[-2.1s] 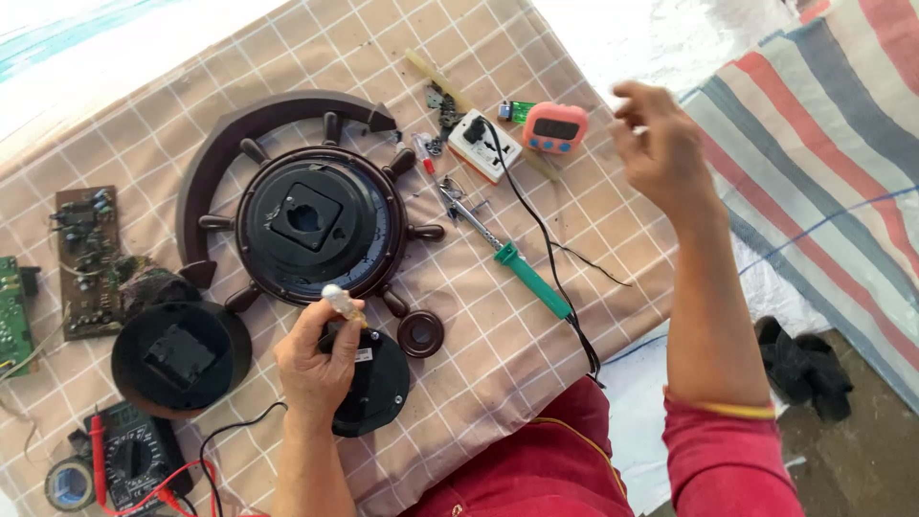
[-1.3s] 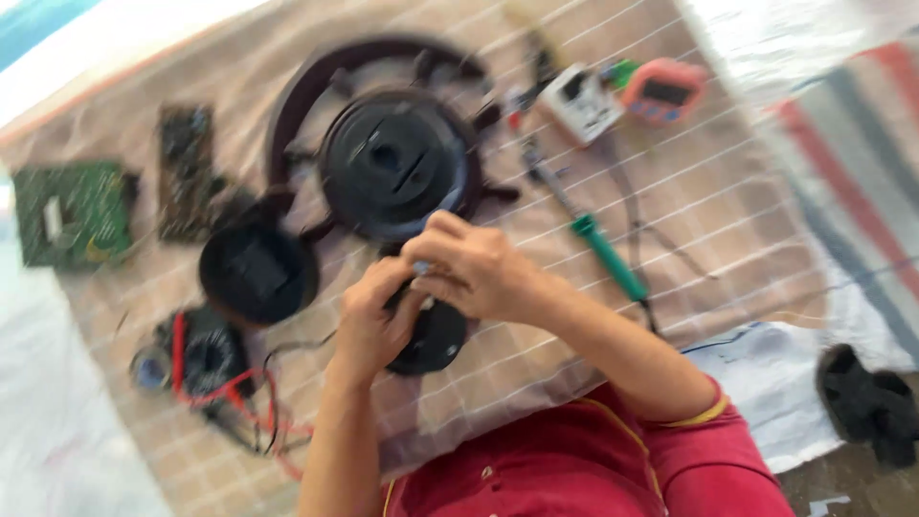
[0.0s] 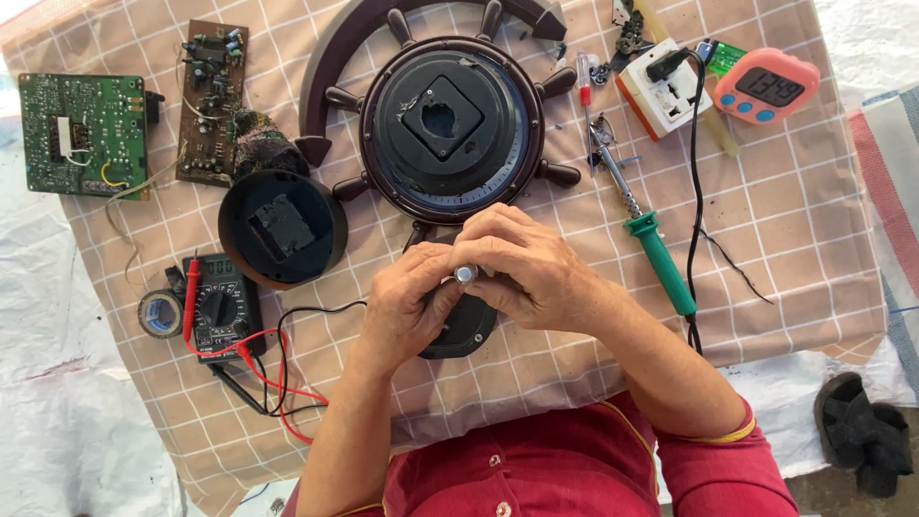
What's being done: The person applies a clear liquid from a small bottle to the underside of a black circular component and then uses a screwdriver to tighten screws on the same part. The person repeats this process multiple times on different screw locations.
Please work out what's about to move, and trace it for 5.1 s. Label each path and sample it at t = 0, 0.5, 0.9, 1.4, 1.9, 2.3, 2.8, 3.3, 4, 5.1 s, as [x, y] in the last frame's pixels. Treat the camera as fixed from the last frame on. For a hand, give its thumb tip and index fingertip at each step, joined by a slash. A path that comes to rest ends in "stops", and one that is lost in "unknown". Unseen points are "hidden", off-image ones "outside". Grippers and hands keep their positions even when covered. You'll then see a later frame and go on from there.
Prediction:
clear-handled tester screwdriver: [459, 276] [464, 276] [466, 277] [467, 275] [461, 266] [470, 271] [466, 269] [465, 274] [469, 266] [426, 271]
left hand: [466, 276]/[476, 254] [476, 277]/[478, 255] [481, 270]/[488, 250] [480, 271]/[484, 252] [476, 272]/[476, 249] [481, 275]/[477, 252] [478, 277]/[476, 244] [486, 279]/[482, 247] [485, 274]/[481, 251] [442, 275]/[440, 251]
right hand: [461, 282]/[440, 262] [463, 292]/[442, 265] [466, 291]/[445, 265] [472, 281]/[441, 266] [478, 268]/[447, 253] [473, 283]/[449, 259] [485, 267]/[458, 256] [468, 282]/[456, 263] [472, 283]/[449, 261] [502, 255]/[475, 235]

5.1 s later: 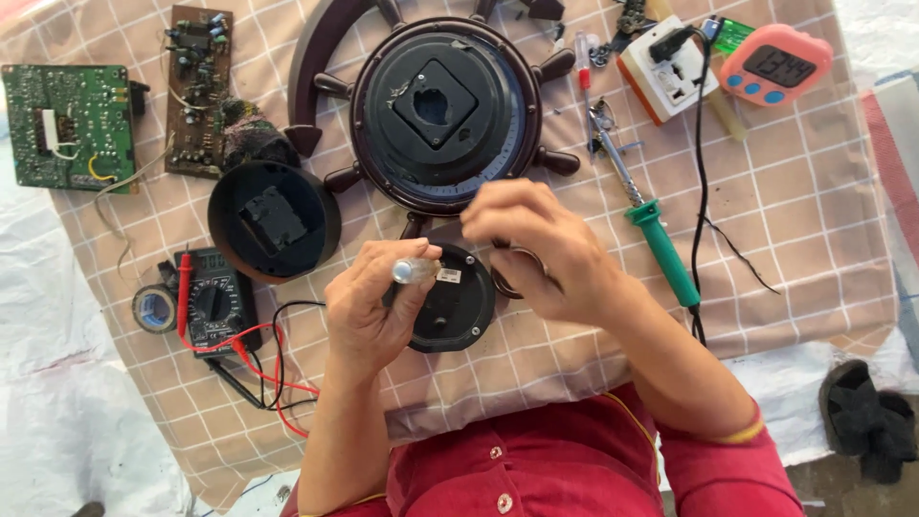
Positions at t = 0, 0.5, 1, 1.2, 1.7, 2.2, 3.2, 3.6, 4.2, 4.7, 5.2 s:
clear-handled tester screwdriver: [415, 270] [356, 283] [359, 277] [361, 274] [358, 282] [350, 275] [355, 278] [362, 282] [360, 274] [350, 277] [415, 337]
left hand: [431, 274]/[429, 249] [370, 284]/[364, 264] [375, 274]/[370, 254] [379, 272]/[377, 251] [388, 274]/[379, 252] [370, 279]/[357, 250] [384, 268]/[357, 233] [388, 269]/[360, 234] [383, 265]/[360, 228] [377, 275]/[340, 239] [436, 343]/[426, 301]
right hand: [491, 254]/[464, 233] [560, 292]/[544, 296] [555, 278]/[541, 284] [551, 277]/[537, 282] [587, 353]/[597, 372] [529, 459]/[486, 472] [557, 266]/[544, 275] [557, 267]/[547, 275] [556, 268]/[543, 274] stops

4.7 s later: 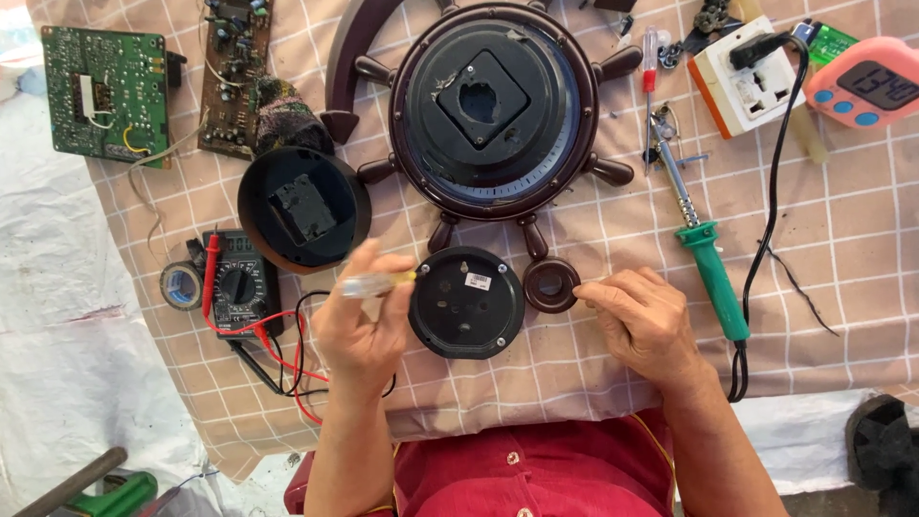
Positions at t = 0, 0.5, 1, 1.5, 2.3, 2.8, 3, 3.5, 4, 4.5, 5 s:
clear-handled tester screwdriver: [378, 283] [441, 353] [458, 353] [459, 356] [484, 375] [490, 372] [481, 354] [472, 379] [494, 368] [491, 395] [525, 391]
left hand: [405, 283]/[370, 243] [462, 361]/[455, 316] [481, 358]/[479, 321] [487, 359]/[486, 322] [509, 364]/[510, 341] [510, 364]/[510, 333] [500, 358]/[501, 322] [506, 363]/[505, 340] [499, 371]/[510, 344] [484, 365]/[492, 360] [506, 383]/[505, 358]
right hand: [591, 294]/[576, 295] [589, 293]/[577, 291] [592, 293]/[577, 291] [591, 295]/[574, 298] [588, 294]/[572, 297] [587, 294]/[571, 297] [588, 295]/[573, 298] [590, 294]/[573, 294] [595, 328]/[565, 323] [499, 417]/[488, 395] [520, 423]/[501, 400]

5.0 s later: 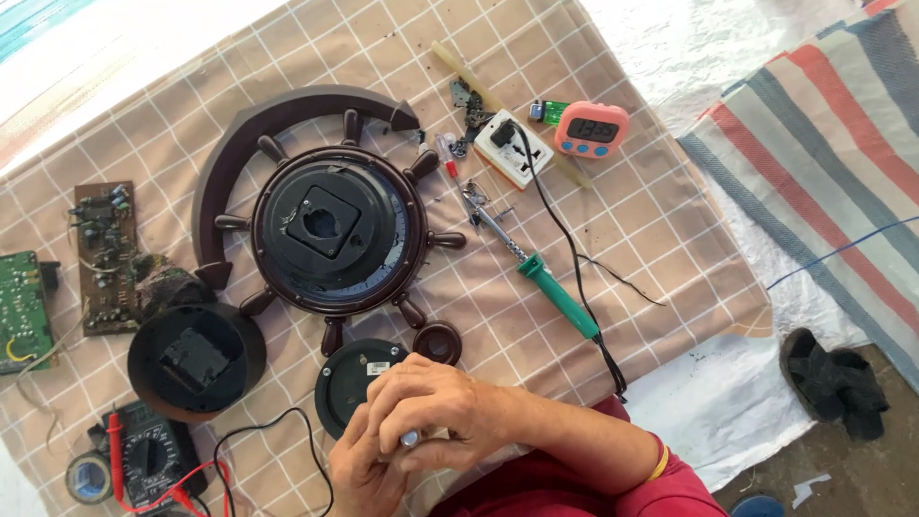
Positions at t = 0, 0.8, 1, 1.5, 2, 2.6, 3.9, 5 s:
clear-handled tester screwdriver: [419, 435] [448, 376] [475, 348] [521, 316] [524, 306] [538, 305] [536, 308] [423, 316]
black round disc with screws and white sticker: [368, 391] [368, 391] [380, 385] [398, 397] [406, 402] [406, 402] [403, 403] [408, 370]
brown ship-wheel and anchor clock: [337, 228] [337, 228] [337, 228] [337, 228] [337, 228] [348, 217] [345, 202] [345, 202]
left hand: [414, 437]/[409, 415] [324, 410]/[306, 377] [340, 397]/[319, 361] [357, 400]/[345, 368] [382, 361]/[365, 332] [450, 355]/[451, 312] [367, 398]/[354, 373] [409, 316]/[409, 293]
right hand: [399, 461]/[383, 448] [445, 382]/[432, 370] [501, 342]/[487, 325] [556, 313]/[542, 295] [557, 301]/[544, 286] [573, 295]/[557, 286] [570, 306]/[558, 293] [408, 323]/[411, 306]

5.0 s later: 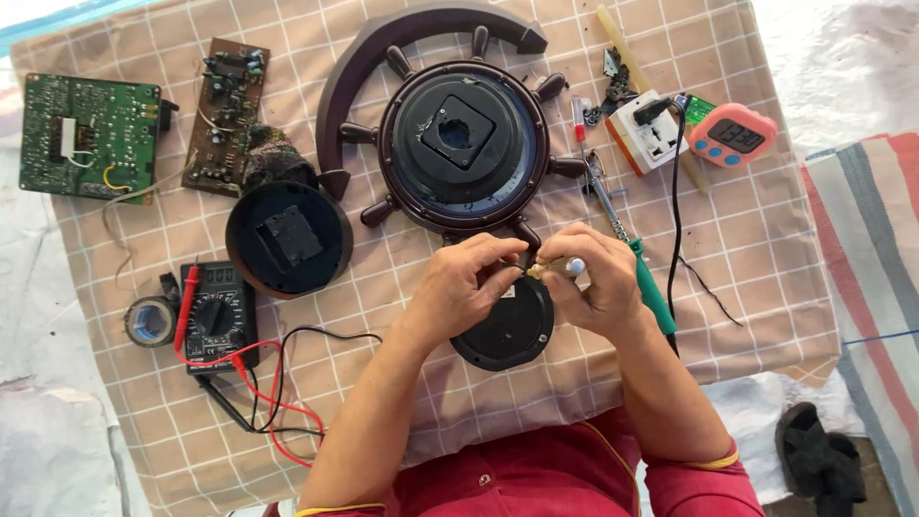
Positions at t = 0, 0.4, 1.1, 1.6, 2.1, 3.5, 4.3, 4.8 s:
clear-handled tester screwdriver: [553, 269] [546, 277] [543, 279] [536, 284] [544, 278] [541, 293] stops
left hand: [517, 268]/[527, 246] [540, 281]/[538, 264] [545, 291]/[544, 276] [545, 294]/[542, 279] [546, 287]/[544, 274] [539, 289]/[537, 281] [542, 288]/[548, 269] [545, 292]/[554, 255]
right hand: [540, 270]/[538, 256] [519, 282]/[535, 268] [565, 289]/[542, 269] [539, 293]/[541, 263] [545, 291]/[538, 266] [551, 303]/[525, 285] [553, 301]/[529, 281] [553, 298]/[537, 278]

